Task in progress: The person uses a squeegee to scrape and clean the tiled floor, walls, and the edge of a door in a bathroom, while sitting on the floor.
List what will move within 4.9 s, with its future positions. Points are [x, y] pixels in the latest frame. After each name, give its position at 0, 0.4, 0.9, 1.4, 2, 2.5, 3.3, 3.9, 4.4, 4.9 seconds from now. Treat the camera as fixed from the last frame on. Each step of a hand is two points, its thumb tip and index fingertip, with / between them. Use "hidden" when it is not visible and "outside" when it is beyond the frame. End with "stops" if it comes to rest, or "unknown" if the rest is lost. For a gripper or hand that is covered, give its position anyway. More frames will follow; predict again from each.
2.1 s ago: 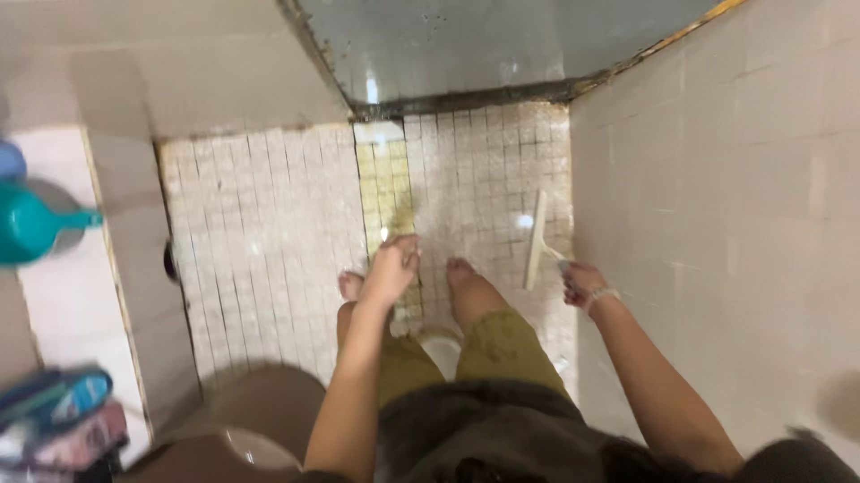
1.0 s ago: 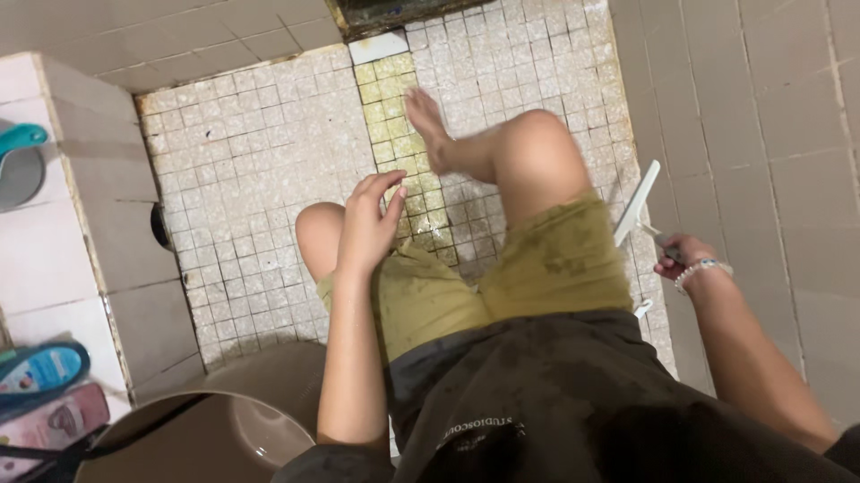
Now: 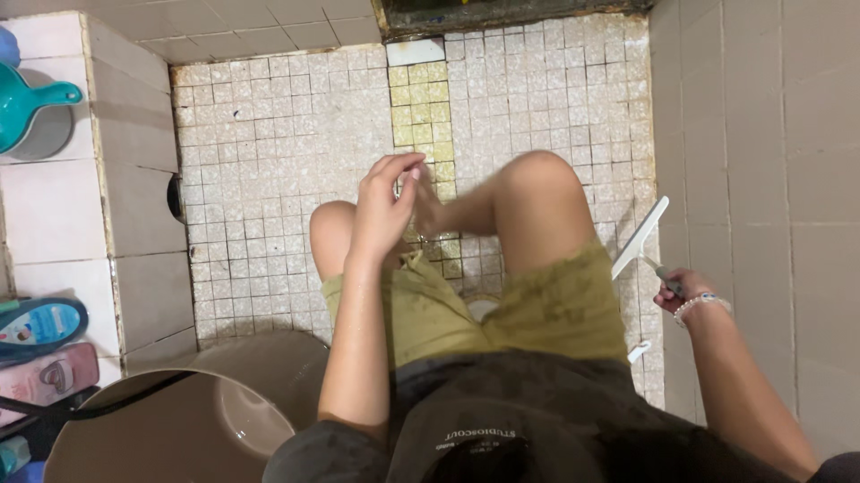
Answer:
white squeegee with gray grip: [648, 260] [653, 317] [605, 225] [415, 171] [621, 280] [549, 213] [462, 162] [660, 210] [532, 196] [412, 182]
left hand: [414, 171]/[421, 154] [419, 181]/[425, 164] [447, 176]/[451, 162] [395, 195]/[402, 183] [393, 209]/[400, 197] [393, 231]/[398, 216] [376, 219]/[382, 210] [344, 239]/[353, 222] [336, 235]/[340, 220] [322, 227]/[328, 216]
right hand: [666, 268]/[664, 272] [659, 306]/[659, 311] [566, 238]/[569, 241] [435, 187]/[440, 188] [616, 263]/[616, 266] [538, 224]/[539, 227] [481, 193]/[481, 177] [602, 207]/[609, 205] [406, 173]/[409, 174] [436, 203]/[439, 186]

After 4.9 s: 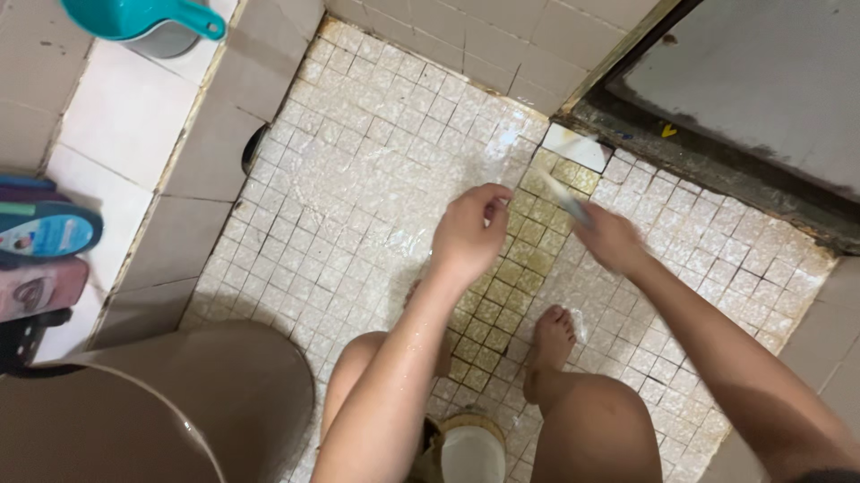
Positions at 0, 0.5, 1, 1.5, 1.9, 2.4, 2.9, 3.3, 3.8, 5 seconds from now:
white squeegee with gray grip: [554, 188] [649, 283] [444, 207] [497, 245] [359, 213] [506, 254] [314, 192] [490, 263] [353, 196] [291, 198]
left hand: [500, 205]/[507, 194] [512, 214]/[519, 199] [498, 215]/[506, 209] [410, 256]/[416, 242] [357, 269]/[362, 255] [379, 260]/[382, 247] [342, 273]/[344, 261] [340, 280]/[341, 266] [333, 284]/[335, 270] [312, 291]/[311, 278]
right hand: [574, 226]/[579, 207] [683, 326]/[676, 328] [505, 203]/[506, 192] [542, 269]/[530, 249] [405, 227]/[392, 209] [540, 281]/[533, 260] [353, 210]/[346, 194] [522, 293]/[520, 272] [388, 214]/[383, 199] [332, 214]/[325, 199]

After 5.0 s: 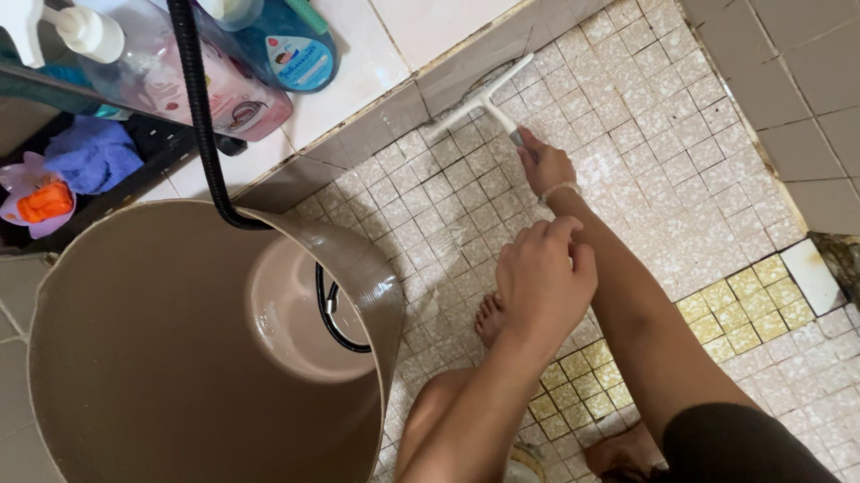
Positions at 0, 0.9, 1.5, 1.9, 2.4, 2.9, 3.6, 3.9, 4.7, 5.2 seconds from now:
white squeegee with gray grip: [492, 109] [527, 141] [627, 268] [544, 162] [593, 140] [734, 395] [764, 458] [750, 271] outside [709, 197]
left hand: [574, 243]/[572, 226] [584, 245]/[583, 233] [582, 244]/[582, 228] [583, 240]/[580, 226] [598, 244]/[598, 228] [626, 249]/[628, 237] [694, 271]/[696, 264] [691, 269]/[691, 267] [677, 252]/[680, 253] [638, 240]/[647, 245]
right hand: [521, 154]/[521, 134] [545, 183]/[550, 167] [645, 318]/[653, 299] [567, 214]/[573, 194] [622, 191]/[631, 169] [757, 445]/[767, 451] [769, 462]/[788, 460] [746, 277]/[765, 283] outside [731, 194]/[774, 192]

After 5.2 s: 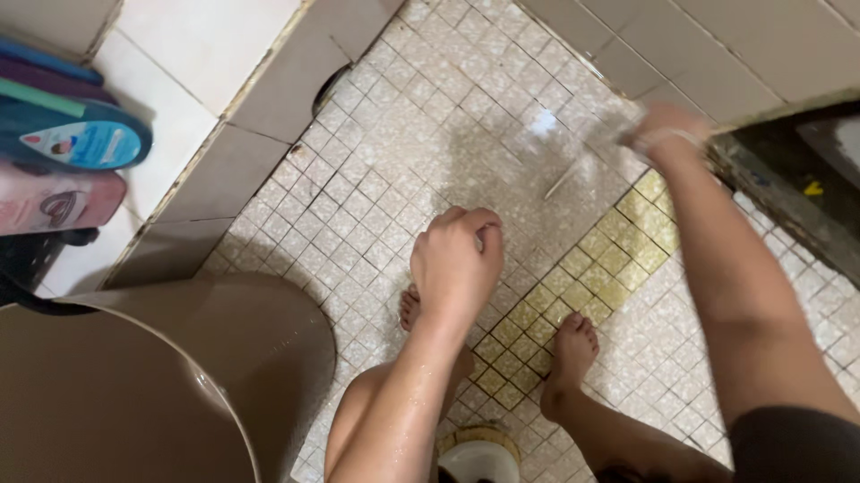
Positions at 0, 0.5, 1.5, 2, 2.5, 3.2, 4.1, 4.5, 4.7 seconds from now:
white squeegee with gray grip: [598, 150] [653, 151] [425, 68] outside [408, 77] [393, 88] [498, 138] [399, 142] [420, 133]
left hand: [479, 226]/[493, 227] [425, 231]/[437, 230] [404, 222]/[415, 224] [407, 224]/[416, 226] [409, 217]/[419, 222] [422, 224]/[432, 231] [431, 226]/[437, 230] [424, 234]/[429, 238] [428, 235]/[433, 240]
right hand: [614, 144]/[653, 130] [670, 139]/[675, 135] [453, 81]/[458, 78] outside [440, 76]/[443, 73] [418, 86]/[421, 81] [503, 131]/[511, 129] [399, 128]/[405, 119] [440, 137]/[475, 134]

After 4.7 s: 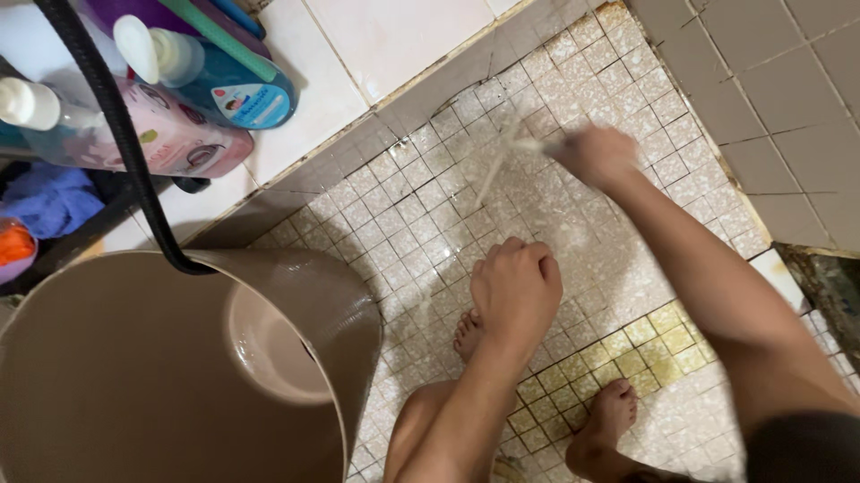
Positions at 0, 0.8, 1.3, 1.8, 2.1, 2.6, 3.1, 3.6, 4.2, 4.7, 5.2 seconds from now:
white squeegee with gray grip: [521, 145] [485, 154] [507, 261] [451, 200] [471, 225] [456, 205] [399, 228] [466, 174] [536, 235] [486, 103] [656, 95]
left hand: [545, 256]/[544, 263] [559, 267]/[557, 270] [576, 272]/[575, 276] [592, 272]/[589, 278] [590, 274]/[588, 279] [579, 276]/[581, 280] [584, 277]/[584, 277] [571, 269]/[572, 254] [585, 274]/[589, 262] [587, 275]/[587, 271] [595, 277]/[595, 269]
right hand: [543, 156]/[573, 163] [499, 201]/[501, 180] [528, 309]/[531, 284] [475, 254]/[476, 230] [479, 276]/[485, 251] [474, 263]/[478, 251] [433, 225]/[425, 215] [507, 184]/[496, 171] [559, 283]/[554, 277] [505, 140]/[510, 122] [639, 139]/[660, 118]

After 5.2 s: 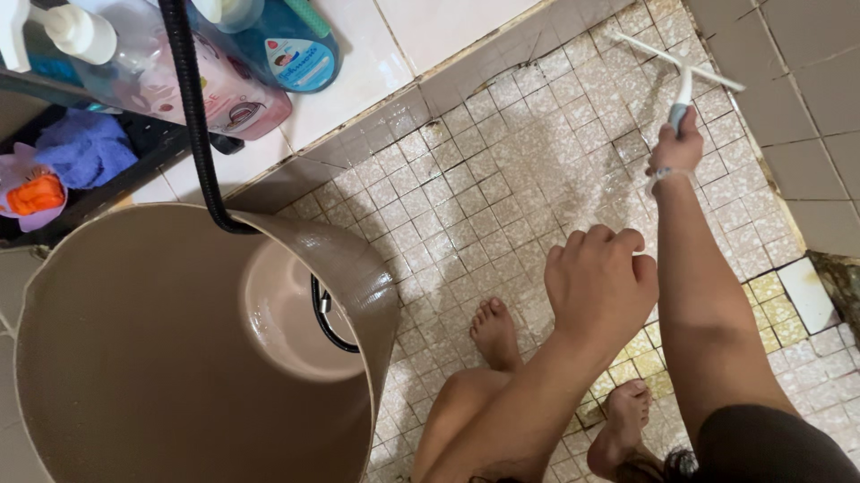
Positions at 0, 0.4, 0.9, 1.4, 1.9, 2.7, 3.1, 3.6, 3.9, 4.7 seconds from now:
white squeegee with gray grip: [684, 79] [614, 107] [549, 140] [569, 157] [497, 130] [506, 134] [566, 162] hidden hidden [650, 334]
left hand: [636, 257]/[635, 249] [633, 252]/[633, 233] [632, 247]/[635, 226] [639, 245]/[639, 232] [637, 241]/[637, 236] [641, 242]/[640, 244] [646, 244]/[644, 242] [642, 235]/[641, 237] [645, 238]/[646, 241] [638, 239]/[639, 244]
right hand: [666, 125]/[688, 103] [580, 131]/[612, 116] [517, 196]/[535, 175] [596, 216]/[589, 198] [540, 168]/[531, 144] [547, 171]/[541, 151] [590, 209]/[588, 187] [620, 290]/[622, 274] [611, 323]/[617, 306] [685, 378]/[697, 385]

